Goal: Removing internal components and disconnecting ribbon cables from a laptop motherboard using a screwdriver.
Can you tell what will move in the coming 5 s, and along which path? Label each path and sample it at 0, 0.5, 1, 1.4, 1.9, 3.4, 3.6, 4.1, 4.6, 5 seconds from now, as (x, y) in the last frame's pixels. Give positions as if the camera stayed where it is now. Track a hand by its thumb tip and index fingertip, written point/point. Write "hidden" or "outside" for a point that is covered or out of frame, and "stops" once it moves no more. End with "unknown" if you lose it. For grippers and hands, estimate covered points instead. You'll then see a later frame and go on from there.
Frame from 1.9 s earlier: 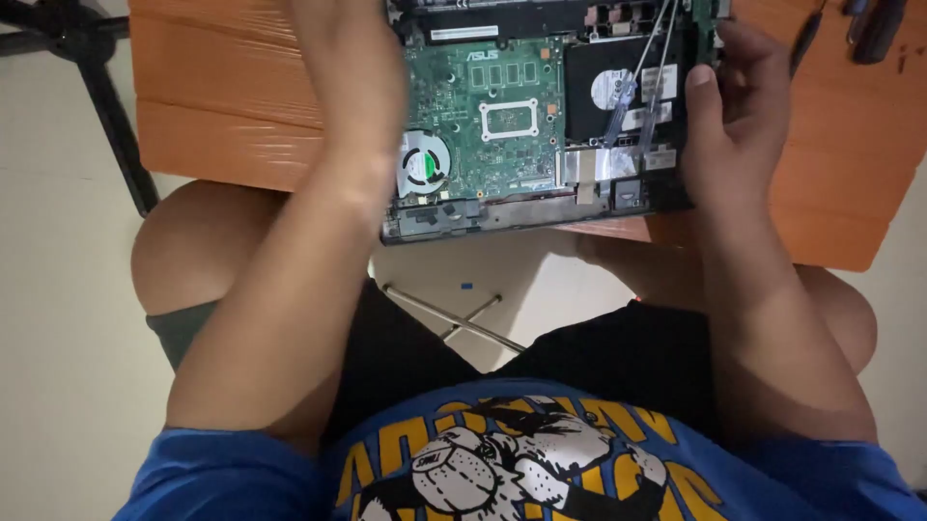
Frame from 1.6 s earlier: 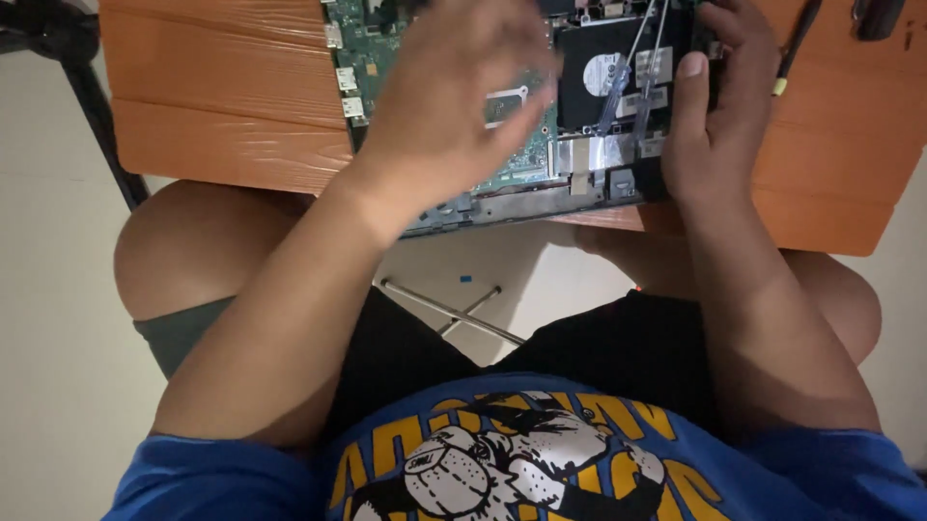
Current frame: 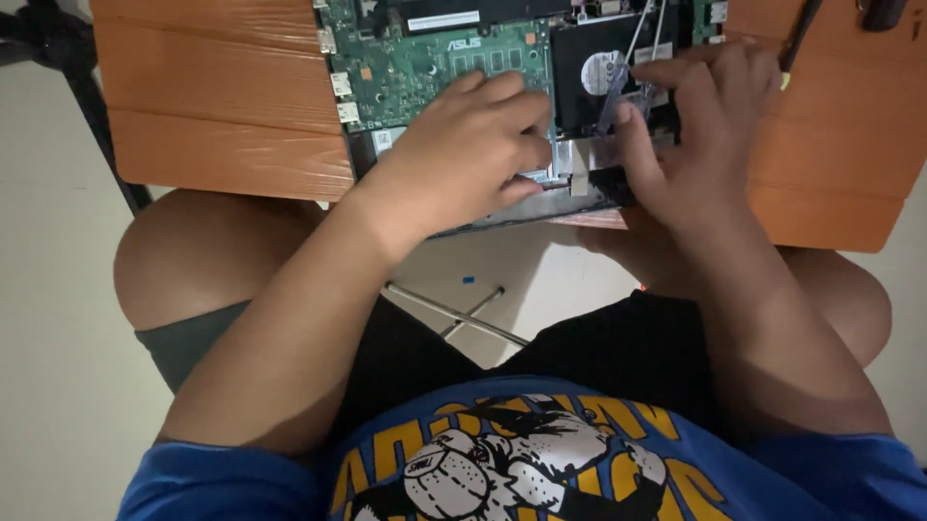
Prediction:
clear purple-handled screwdriver: (650, 78) (646, 77) (665, 66) (715, 93) (644, 157) (610, 156) (603, 157) (593, 161) (592, 171) (592, 161)
left hand: (532, 194)/(530, 166) (533, 189)/(539, 151) (533, 187)/(534, 156) (543, 152)/(540, 129) (542, 97)/(542, 91) (616, 168)/(619, 140) (618, 171)/(615, 148) (610, 177)/(617, 146) (617, 186)/(587, 165) (602, 177)/(604, 157)
right hand: (628, 100)/(642, 74) (613, 128)/(632, 116) (626, 117)/(642, 111) (711, 105)/(706, 109) (649, 160)/(639, 142) (592, 160)/(578, 142) (584, 158)/(572, 143) (643, 167)/(612, 141) (622, 180)/(631, 141) (637, 162)/(605, 138)

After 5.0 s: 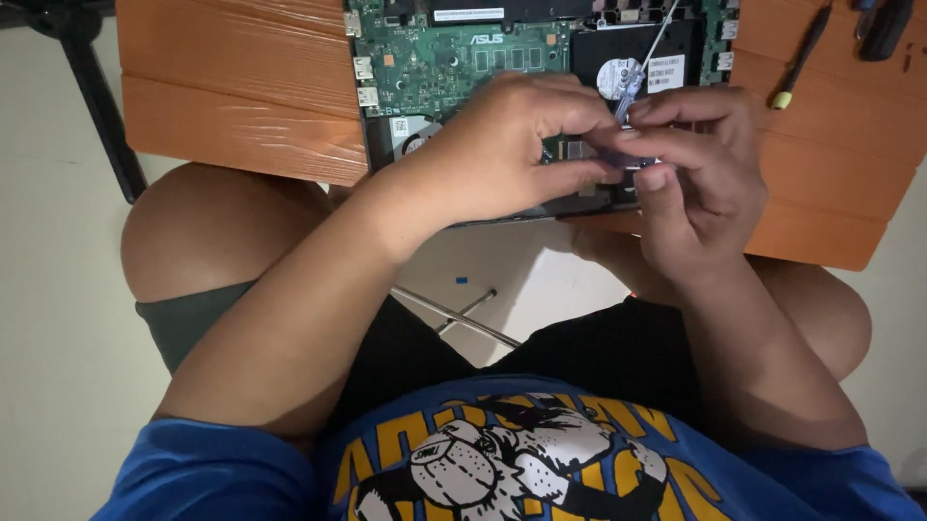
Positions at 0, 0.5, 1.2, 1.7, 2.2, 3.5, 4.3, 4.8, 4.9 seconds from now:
clear purple-handled screwdriver: (614, 159) (613, 162) (608, 168) (627, 153) (605, 136) (596, 170) (595, 182) stops
left hand: (616, 179)/(621, 159) (620, 184)/(627, 154) (633, 186)/(591, 155) (616, 170)/(635, 162) (612, 161)/(614, 133) (605, 192)/(612, 171) (606, 208)/(610, 182) stops
right hand: (655, 164)/(623, 140) (651, 165)/(630, 146) (630, 172)/(619, 145) (642, 178)/(640, 134) (699, 106)/(666, 66) (648, 111)/(633, 73) (635, 112)/(627, 76) stops

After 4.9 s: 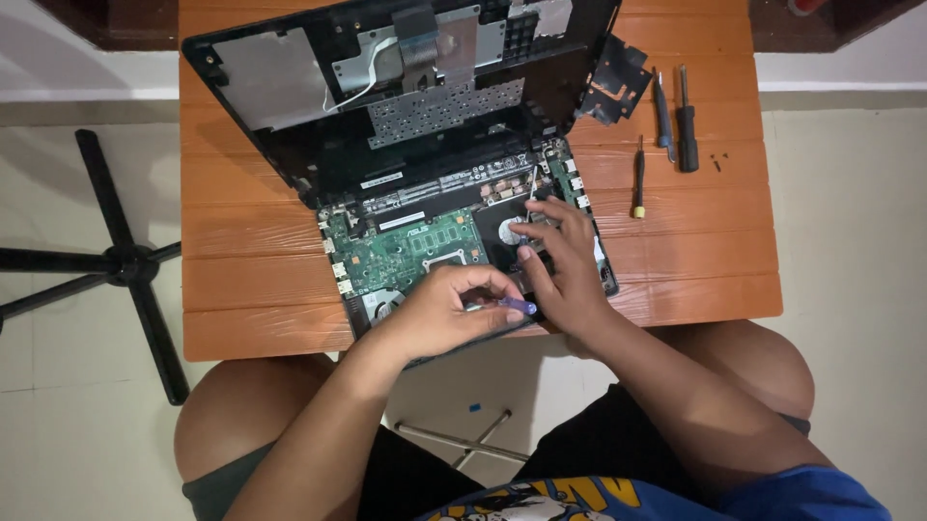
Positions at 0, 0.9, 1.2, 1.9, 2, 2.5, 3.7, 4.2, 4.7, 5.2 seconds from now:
clear purple-handled screwdriver: (508, 304) (512, 306) (510, 308) (512, 303) (513, 305) (513, 304) (513, 303) (513, 304) (526, 287) (522, 282)
left hand: (524, 322)/(521, 302) (524, 321)/(523, 301) (524, 321)/(523, 301) (525, 323)/(523, 304) (525, 324)/(524, 304) (525, 322)/(524, 302) (526, 322)/(525, 304) (523, 321)/(523, 303) (524, 303)/(518, 285) (514, 300)/(506, 285)
right hand: (526, 247)/(511, 228) (523, 249)/(508, 231) (522, 251)/(508, 232) (521, 251)/(508, 232) (521, 251)/(508, 233) (520, 251)/(508, 234) (517, 253)/(504, 236) (525, 249)/(508, 234) (559, 320)/(519, 264) (528, 290)/(526, 272)

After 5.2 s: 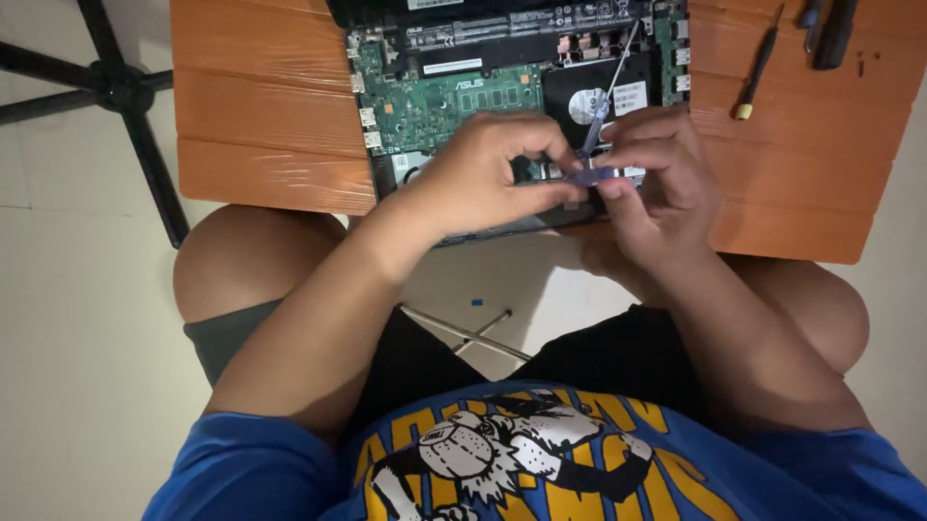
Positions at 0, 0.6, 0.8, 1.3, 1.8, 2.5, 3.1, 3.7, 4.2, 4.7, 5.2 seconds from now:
clear purple-handled screwdriver: (582, 177) (754, 45) (656, 63) (648, 66) (638, 72) (630, 78) stops
black screwdriver with yellow cap: (759, 64) (759, 64) (759, 64) (759, 64) (759, 64) (758, 51) (756, 62) (714, 48) (713, 48) (712, 49) (766, 48)
left hand: (579, 193)/(574, 172) (542, 195)/(532, 181) (531, 193)/(526, 186) (529, 192)/(526, 186) (535, 198)/(528, 183) (536, 197)/(526, 183) (537, 198)/(527, 182) (528, 191)/(526, 183) (528, 191)/(527, 184) (527, 192)/(525, 183) (532, 164)/(533, 156)
right hand: (605, 182)/(603, 161) (777, 79)/(776, 63) (636, 124)/(643, 110) (620, 133)/(612, 123) (630, 127)/(631, 109) (716, 112)/(735, 74) (716, 112)/(729, 78) (695, 116)/(694, 84) (698, 114)/(696, 87) (700, 115)/(697, 86) (781, 64)/(787, 62)

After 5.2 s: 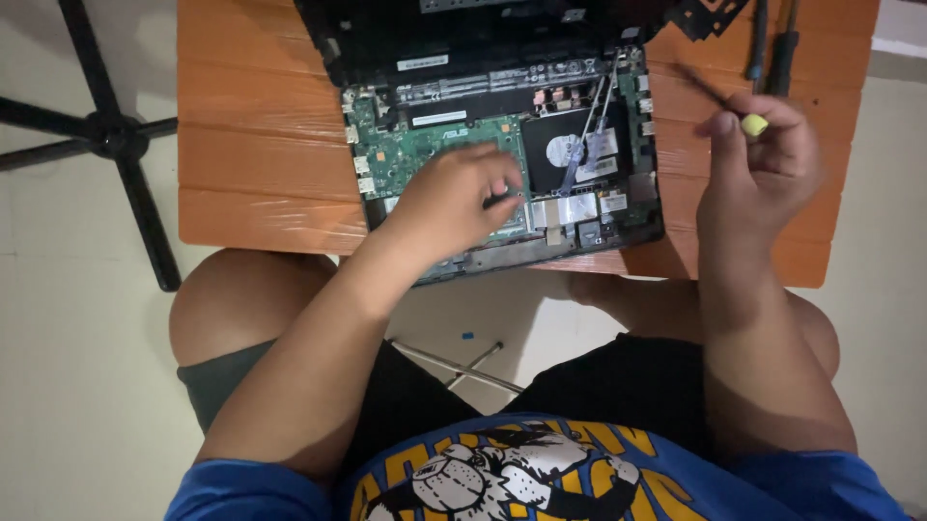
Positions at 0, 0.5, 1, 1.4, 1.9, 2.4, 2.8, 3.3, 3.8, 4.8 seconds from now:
black screwdriver with yellow cap: (717, 98) (580, 159) (569, 158) (568, 161) (573, 169) (578, 169) (578, 168) (578, 164) (576, 161) (596, 195)
left hand: (515, 202)/(516, 194) (528, 177)/(535, 161) (520, 169)/(521, 162) (516, 172)/(517, 166) (522, 180)/(528, 178) (528, 176)/(537, 180) (527, 182)/(535, 170) (521, 177)/(526, 169) (524, 168)/(526, 165) (543, 201)/(542, 184)
right hand: (731, 111)/(736, 110) (631, 147)/(628, 144) (620, 161)/(612, 143) (620, 164)/(610, 143) (623, 165)/(613, 143) (631, 163)/(619, 141) (635, 160)/(622, 145) (632, 159)/(621, 145) (633, 160)/(621, 143) (623, 177)/(596, 193)

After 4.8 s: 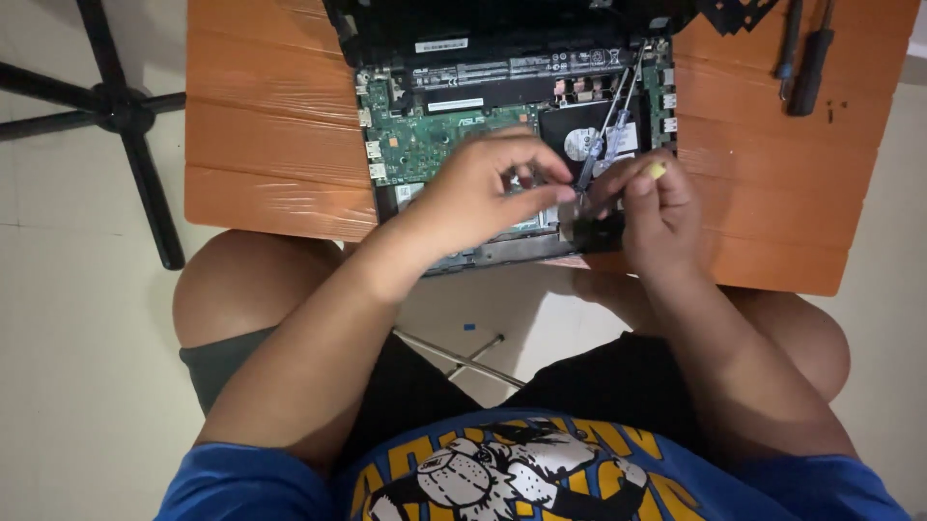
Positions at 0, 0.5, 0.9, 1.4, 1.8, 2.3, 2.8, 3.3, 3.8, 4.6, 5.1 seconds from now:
black screwdriver with yellow cap: (616, 192) (588, 228) (579, 188) (559, 180) (556, 180) (569, 180) (575, 168) (570, 173) (564, 200) (569, 200) (573, 203)
left hand: (562, 196)/(561, 178) (580, 213)/(593, 191) (561, 159)/(569, 140) (553, 150)/(560, 129) (563, 153)/(562, 130) (579, 176)/(581, 137) (535, 127)/(537, 105) (536, 126)/(541, 112) (579, 185)/(599, 168) (593, 208)/(607, 196) (596, 212)/(609, 199)
right hand: (644, 175)/(615, 190) (565, 228)/(584, 233) (598, 202)/(571, 220) (571, 214)/(568, 219) (557, 209)/(564, 211) (559, 196)/(559, 192) (567, 183)/(569, 182) (560, 187)/(562, 189) (561, 203)/(557, 204) (559, 198)/(555, 187) (560, 195)/(565, 203)

